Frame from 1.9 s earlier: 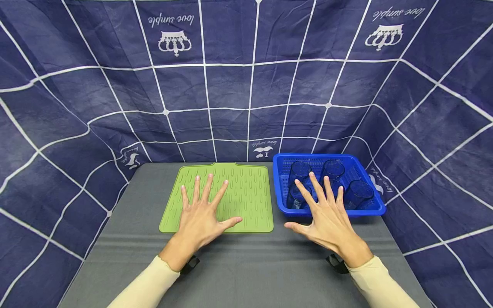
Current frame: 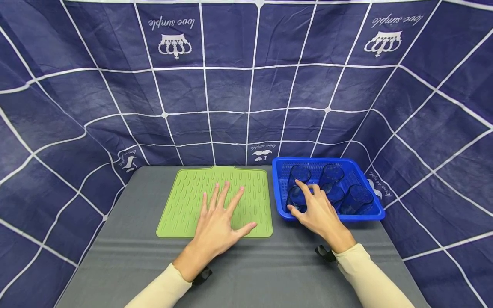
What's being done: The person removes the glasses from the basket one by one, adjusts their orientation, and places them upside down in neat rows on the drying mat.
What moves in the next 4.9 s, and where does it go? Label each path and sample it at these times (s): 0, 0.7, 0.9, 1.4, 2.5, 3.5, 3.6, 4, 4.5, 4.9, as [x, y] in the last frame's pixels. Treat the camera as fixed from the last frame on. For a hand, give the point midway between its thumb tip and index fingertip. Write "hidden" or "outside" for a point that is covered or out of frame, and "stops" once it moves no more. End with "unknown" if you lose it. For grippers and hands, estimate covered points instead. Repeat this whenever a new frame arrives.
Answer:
dark tinted drinking glass: [297, 198] [297, 199] [297, 198] [304, 197] [297, 190] [265, 192] [264, 193] [255, 199] [249, 202] [246, 199]
left hand: [247, 207] [251, 207] [253, 206] [259, 207] [266, 199] [254, 193] [254, 194] [246, 200] [240, 204] [237, 202]
right hand: [291, 195] [293, 194] [294, 194] [303, 189] [302, 186] [278, 189] [277, 189] [270, 195] [264, 197] [261, 195]

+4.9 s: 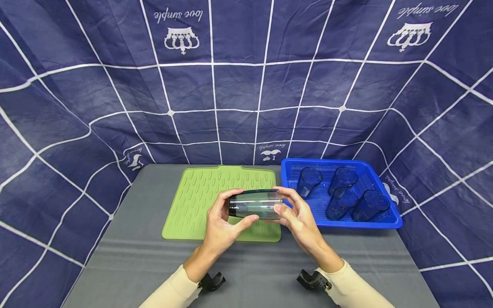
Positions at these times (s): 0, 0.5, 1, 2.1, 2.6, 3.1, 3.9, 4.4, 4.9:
dark tinted drinking glass: [256, 204] [243, 196] [227, 187] [213, 174] [206, 171] [202, 168] [200, 170] stops
left hand: [246, 207] [234, 199] [218, 189] [201, 172] [195, 167] [194, 164] stops
right hand: [272, 199] [277, 196] [290, 189] [308, 173] [310, 173] [310, 169] [305, 171] [304, 177] [304, 178]

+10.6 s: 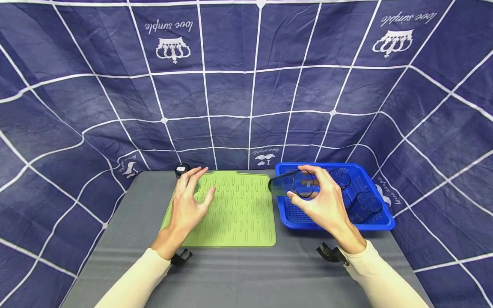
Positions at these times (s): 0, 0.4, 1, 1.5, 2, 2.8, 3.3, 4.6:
dark tinted drinking glass: [293, 184] [288, 187] [280, 190] [273, 197] [269, 199] [264, 199] [259, 200] [257, 201]
left hand: [206, 179] [212, 183] [223, 189] [232, 194] [240, 199] [247, 200] stops
right hand: [293, 182] [289, 185] [284, 191] [280, 199] [282, 200] [280, 199] [277, 198] [275, 198]

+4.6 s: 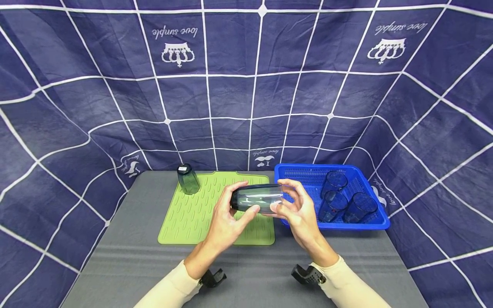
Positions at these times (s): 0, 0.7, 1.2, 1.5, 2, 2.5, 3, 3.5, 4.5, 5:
dark tinted drinking glass: [257, 198] [258, 195] [256, 194] [254, 193] [248, 191] [241, 190] [234, 189] [229, 189] [222, 187] [221, 187]
left hand: [250, 196] [251, 193] [249, 192] [248, 192] [241, 190] [234, 189] [226, 186] [221, 186] [214, 182] [211, 183]
right hand: [274, 196] [273, 191] [271, 189] [270, 188] [275, 185] [279, 184] [285, 183] [289, 184] [302, 184] [307, 183]

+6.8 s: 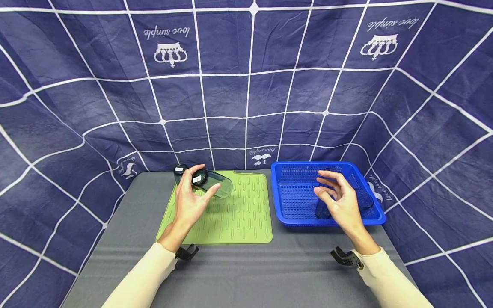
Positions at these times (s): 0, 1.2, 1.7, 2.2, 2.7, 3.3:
dark tinted drinking glass: [213, 182] [213, 179] [213, 179] [214, 178] [218, 177] [222, 176]
left hand: [206, 176] [210, 171] [210, 170] [211, 168] [215, 166] [220, 167]
right hand: [318, 182] [327, 182] [327, 184] [330, 187] [331, 191] [329, 194]

